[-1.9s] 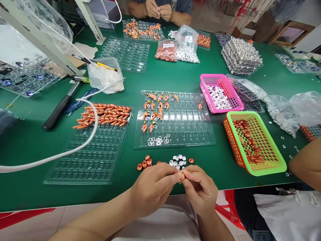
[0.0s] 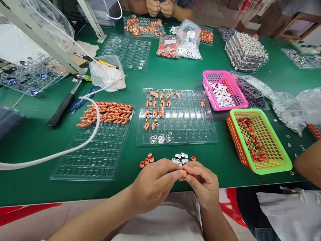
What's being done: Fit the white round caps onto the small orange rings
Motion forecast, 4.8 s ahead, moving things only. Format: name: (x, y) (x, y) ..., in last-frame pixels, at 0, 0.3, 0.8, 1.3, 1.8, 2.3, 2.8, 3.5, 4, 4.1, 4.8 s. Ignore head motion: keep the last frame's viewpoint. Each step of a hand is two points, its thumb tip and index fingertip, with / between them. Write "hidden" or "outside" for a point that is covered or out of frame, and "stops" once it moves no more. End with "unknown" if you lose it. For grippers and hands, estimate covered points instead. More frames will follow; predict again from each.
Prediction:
orange curved plastic piece with round cap: (184, 174) (183, 174) (184, 174) (183, 173) (183, 172) (182, 171) (181, 169) stops
left hand: (176, 176)/(187, 174) (175, 176)/(186, 175) (175, 176)/(186, 175) (176, 174)/(185, 171) (175, 174)/(184, 172) (174, 173)/(182, 172) (175, 169)/(182, 166) (179, 168)/(184, 164) (178, 169)/(182, 163) (178, 170)/(183, 163) (180, 172)/(183, 169)
right hand: (186, 177)/(185, 171) (186, 178)/(185, 172) (186, 178)/(185, 172) (185, 178)/(184, 169) (185, 177)/(184, 169) (184, 176)/(183, 169) (183, 174)/(181, 168) (186, 173)/(180, 166) (186, 172)/(179, 163) (186, 172)/(179, 163) (185, 171)/(183, 170)

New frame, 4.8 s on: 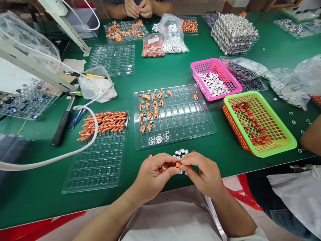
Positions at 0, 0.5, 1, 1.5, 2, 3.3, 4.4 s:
orange curved plastic piece with round cap: (178, 165) (179, 166) (177, 167) (179, 169) (183, 176) (182, 175) (181, 174)
left hand: (179, 168)/(181, 165) (180, 170)/(181, 166) (180, 172)/(180, 166) (176, 171)/(181, 167) (172, 171)/(183, 167) (179, 177)/(180, 172) (180, 173)/(177, 173)
right hand: (184, 166)/(180, 166) (184, 171)/(176, 157) (184, 169)/(175, 158) (185, 167)/(178, 157) (182, 165)/(181, 170) (181, 174)/(179, 173) (181, 175)/(176, 174)

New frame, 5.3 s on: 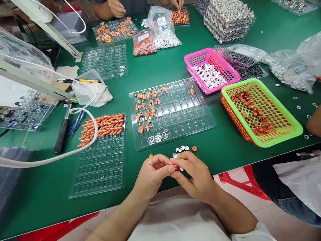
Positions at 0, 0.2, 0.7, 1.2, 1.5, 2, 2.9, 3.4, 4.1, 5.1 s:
orange curved plastic piece with round cap: (177, 167) (176, 168) (175, 168) (176, 170) (176, 172) (176, 174) (173, 169) (169, 172) (174, 164) (176, 169)
left hand: (176, 166)/(171, 166) (176, 166)/(172, 167) (181, 182)/(176, 157) (183, 181)/(181, 159) (183, 183)/(182, 162) (185, 183)/(183, 165) (181, 178)/(178, 162) (177, 180)/(175, 164) (181, 175)/(180, 154) (178, 167)/(177, 167)
right hand: (175, 173)/(170, 162) (176, 173)/(170, 164) (180, 173)/(173, 164) (182, 176)/(174, 166) (183, 176)/(174, 167) (183, 179)/(174, 171) (180, 176)/(170, 167) (177, 177)/(165, 168) (181, 169)/(172, 160) (176, 173)/(171, 165)

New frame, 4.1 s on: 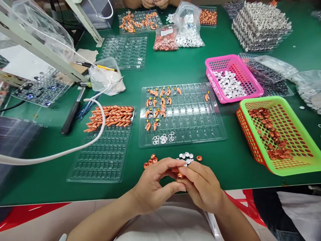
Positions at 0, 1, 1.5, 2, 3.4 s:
orange curved plastic piece with round cap: (179, 174) (179, 179) (182, 179) (181, 182) (172, 180)
left hand: (184, 187)/(188, 165) (182, 178)/(181, 177) (179, 175)/(181, 171) (187, 194)/(186, 173) (168, 178)/(170, 183)
right hand: (184, 180)/(178, 170) (178, 183)/(175, 174) (184, 184)/(177, 169) (185, 189)/(179, 178) (176, 184)/(169, 175)

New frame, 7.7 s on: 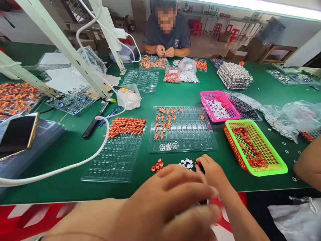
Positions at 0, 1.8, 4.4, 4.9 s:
orange curved plastic piece with yellow tip: (202, 117) hidden hidden (190, 172)
right hand: (199, 165)/(197, 165) (196, 119)/(199, 115) unknown

